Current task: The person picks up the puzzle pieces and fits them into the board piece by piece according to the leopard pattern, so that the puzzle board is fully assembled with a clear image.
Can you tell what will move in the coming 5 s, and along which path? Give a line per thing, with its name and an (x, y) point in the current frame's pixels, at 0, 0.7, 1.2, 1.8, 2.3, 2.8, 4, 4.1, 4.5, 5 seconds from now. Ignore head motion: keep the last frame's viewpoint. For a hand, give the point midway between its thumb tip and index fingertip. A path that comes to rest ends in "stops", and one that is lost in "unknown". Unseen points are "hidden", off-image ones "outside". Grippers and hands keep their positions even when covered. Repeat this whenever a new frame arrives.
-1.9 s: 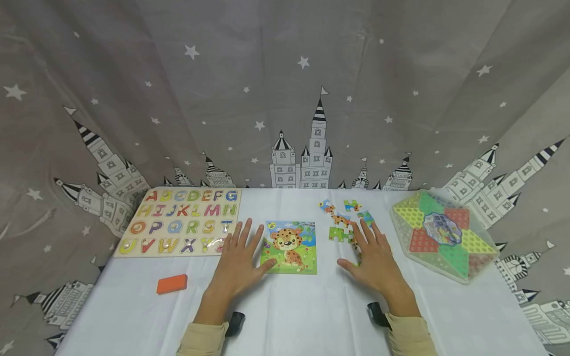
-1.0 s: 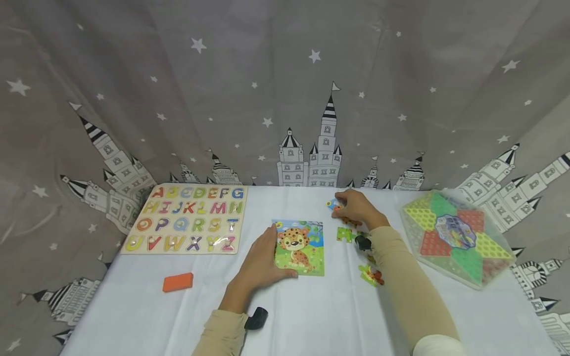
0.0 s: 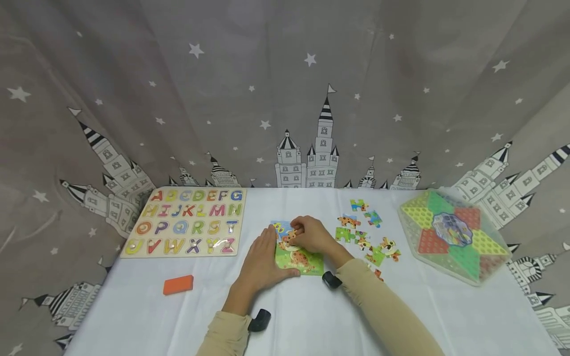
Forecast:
blue corner puzzle piece with yellow spot: (286, 238) (281, 230) stops
leopard forehead puzzle piece: (349, 222) (349, 222) (348, 222) (299, 231) stops
blue and green edge puzzle piece: (359, 206) (359, 206) (359, 206) (359, 206) (359, 206) (356, 203) (314, 239) (308, 239) (315, 247) (315, 246)
right hand: (279, 232) (283, 225) (340, 219) (295, 223) (287, 227) (336, 203) (300, 230) (293, 239) (299, 250) (301, 249)

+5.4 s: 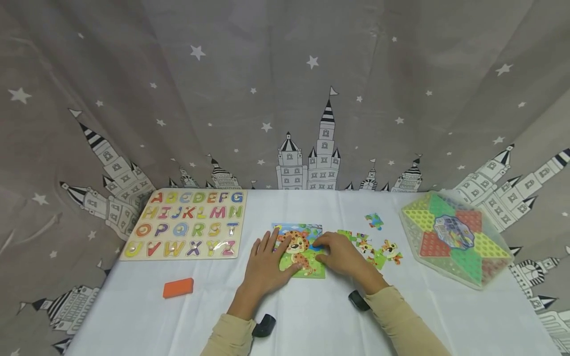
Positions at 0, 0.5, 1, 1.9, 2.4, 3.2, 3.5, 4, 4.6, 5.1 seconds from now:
blue corner puzzle piece with leaves: (374, 221) (374, 221) (373, 221) (369, 220) (318, 229) (314, 233) stops
right hand: (303, 252) (337, 226) (361, 221) (356, 222) (309, 229) (300, 235) (301, 234) (300, 235) (348, 241) (341, 234)

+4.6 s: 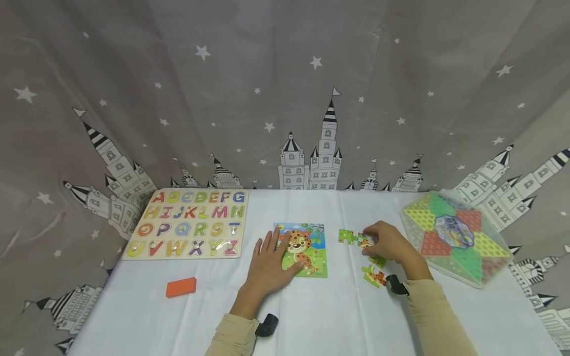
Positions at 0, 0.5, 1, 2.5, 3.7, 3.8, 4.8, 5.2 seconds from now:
green puzzle piece with leopard cheek: (365, 240) (358, 237) (288, 246) stops
green grass corner puzzle piece: (346, 236) (346, 236) (346, 236) (347, 236) (283, 259) stops
right hand: (349, 241) (343, 233) (282, 243) (331, 232) (267, 256) (268, 256) (271, 259) (274, 258)

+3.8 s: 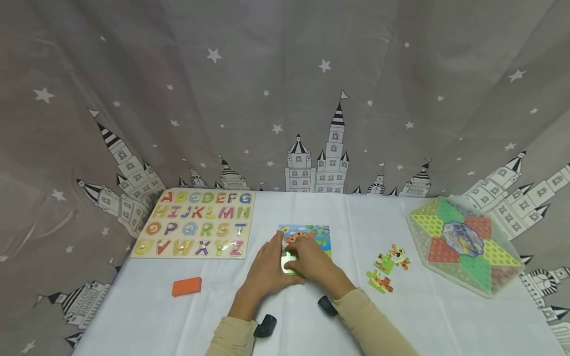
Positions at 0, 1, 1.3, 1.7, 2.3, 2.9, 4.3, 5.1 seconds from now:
green corner puzzle piece with leopard tail: (385, 264) (385, 264) (385, 264) (385, 264) (385, 263) (385, 262) (320, 266) (324, 270)

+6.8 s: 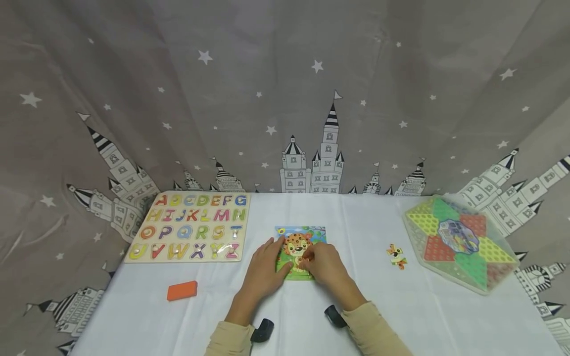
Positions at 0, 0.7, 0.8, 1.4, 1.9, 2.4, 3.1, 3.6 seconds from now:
leopard face puzzle piece: (396, 256) (396, 256) (396, 256) (397, 254) (389, 251) (391, 254) (388, 258) (368, 253)
right hand: (291, 262) (337, 245) (357, 245) (381, 253) (370, 254) (378, 255) (375, 261) (359, 247)

